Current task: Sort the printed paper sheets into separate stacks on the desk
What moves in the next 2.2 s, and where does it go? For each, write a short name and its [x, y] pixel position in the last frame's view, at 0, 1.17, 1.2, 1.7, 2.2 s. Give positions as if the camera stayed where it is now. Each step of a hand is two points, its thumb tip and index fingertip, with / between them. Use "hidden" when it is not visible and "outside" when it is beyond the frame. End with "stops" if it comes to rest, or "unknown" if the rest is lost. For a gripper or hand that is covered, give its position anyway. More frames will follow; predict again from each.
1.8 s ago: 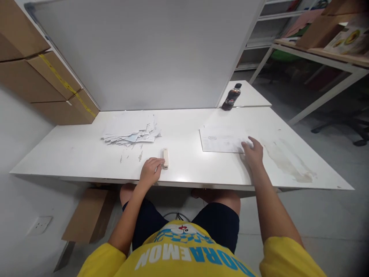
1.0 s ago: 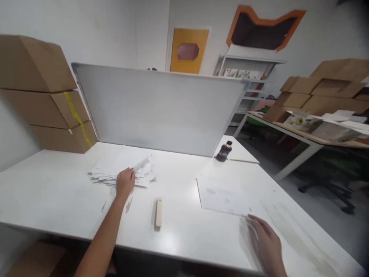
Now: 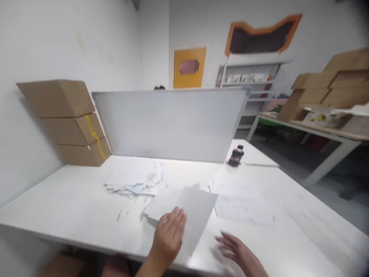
white paper sheets: [186, 214] [238, 263] [238, 264] [239, 257] [240, 255]
left hand: [173, 228]/[185, 216] [182, 270]/[197, 252] [183, 270]/[198, 253] [195, 273]/[206, 244] [195, 268]/[210, 249]

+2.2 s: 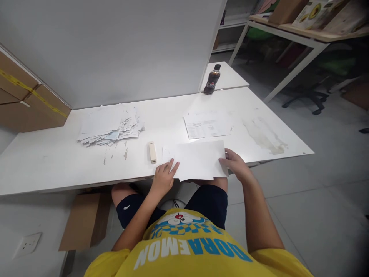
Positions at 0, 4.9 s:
white paper sheets: [196, 160] [168, 166]
right hand: [219, 159]/[217, 150] [181, 159]/[180, 155]

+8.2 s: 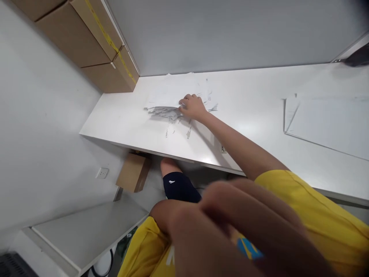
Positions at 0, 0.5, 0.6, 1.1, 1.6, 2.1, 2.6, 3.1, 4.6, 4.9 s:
white paper sheet: [170, 94] [187, 86] [234, 82] [319, 167] [339, 171] hidden hidden hidden hidden hidden
white paper sheets: hidden hidden [178, 89] [171, 91] [291, 145] [299, 162] [366, 159] outside [280, 166] [316, 139]
right hand: [179, 109]/[180, 104] [203, 99]/[197, 94] [251, 102]/[241, 90] [279, 178]/[265, 164] [304, 183]/[301, 166] [314, 181]/[310, 178] outside outside [304, 172]/[297, 164] [349, 149]/[342, 140]

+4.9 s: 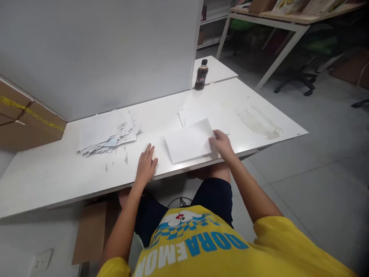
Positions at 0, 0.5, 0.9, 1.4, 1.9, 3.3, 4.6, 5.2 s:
white paper sheets: [190, 142] [208, 122] [203, 122] stops
paper sheets with printed text: hidden hidden [103, 134] [110, 132] [173, 162] [199, 135] [175, 175] [178, 176]
left hand: [156, 158]/[155, 147] [159, 162]/[156, 149] [140, 151]/[136, 142] [131, 142]/[131, 144] [140, 153]/[144, 149] [170, 147]/[151, 130] [155, 179]/[155, 184] [151, 179]/[151, 187]
right hand: [211, 139]/[208, 135] [221, 132]/[229, 121] [219, 127]/[224, 121] [214, 146]/[210, 145] [189, 155]/[189, 154] [220, 140]/[220, 136] [197, 169]/[195, 166] [198, 170]/[197, 165]

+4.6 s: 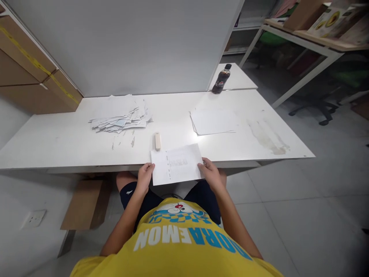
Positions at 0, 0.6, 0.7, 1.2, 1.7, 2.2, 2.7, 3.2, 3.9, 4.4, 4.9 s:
paper sheets with printed text: [176, 164] [179, 166] [181, 166] [182, 166] [180, 160] [184, 154] [213, 119] stops
faintly printed paper sheet: hidden hidden hidden hidden hidden hidden [122, 109] [137, 125] [195, 157] [194, 154] [202, 156]
paper sheet with printed table: hidden hidden hidden hidden hidden hidden hidden [110, 102] [115, 109] [118, 109] [172, 148]
left hand: [156, 164]/[155, 169] [152, 163]/[151, 171] [151, 161]/[151, 161] [160, 157]/[161, 145] [160, 156]/[162, 146] [158, 152]/[162, 145] [124, 115]/[121, 111] [123, 132]/[127, 134] [125, 118]/[123, 117] [125, 119]/[122, 120] [185, 166]/[183, 167]
right hand: [198, 164]/[196, 161] [198, 165]/[199, 161] [199, 165]/[200, 160] [201, 165]/[202, 161] [199, 163]/[199, 159] [204, 155]/[203, 152] [231, 121]/[235, 116] unknown

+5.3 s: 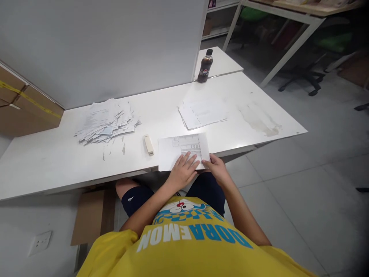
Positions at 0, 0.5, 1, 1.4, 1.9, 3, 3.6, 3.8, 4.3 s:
paper sheet with printed table: [183, 151] [192, 135] [187, 149] [175, 166] [178, 163] [199, 118] [202, 114] stops
paper sheet with printed text: [98, 117] [98, 117] [98, 117] [98, 117] [98, 117] [98, 117] [98, 117] [93, 122] [159, 136]
left hand: [195, 171]/[199, 161] [172, 144]/[167, 140] [163, 156]/[160, 154] [141, 173]/[137, 165] [148, 165]/[155, 153] [149, 166]/[152, 152] [113, 130]/[108, 121] [109, 127]/[108, 122] [175, 160]/[179, 154]
right hand: [202, 159]/[201, 156] [207, 144]/[209, 137] [210, 146]/[208, 145] [195, 162]/[193, 158] [199, 160]/[196, 155] [205, 121]/[208, 113] [191, 134]/[191, 132] [192, 133]/[191, 133] [175, 142]/[171, 142]

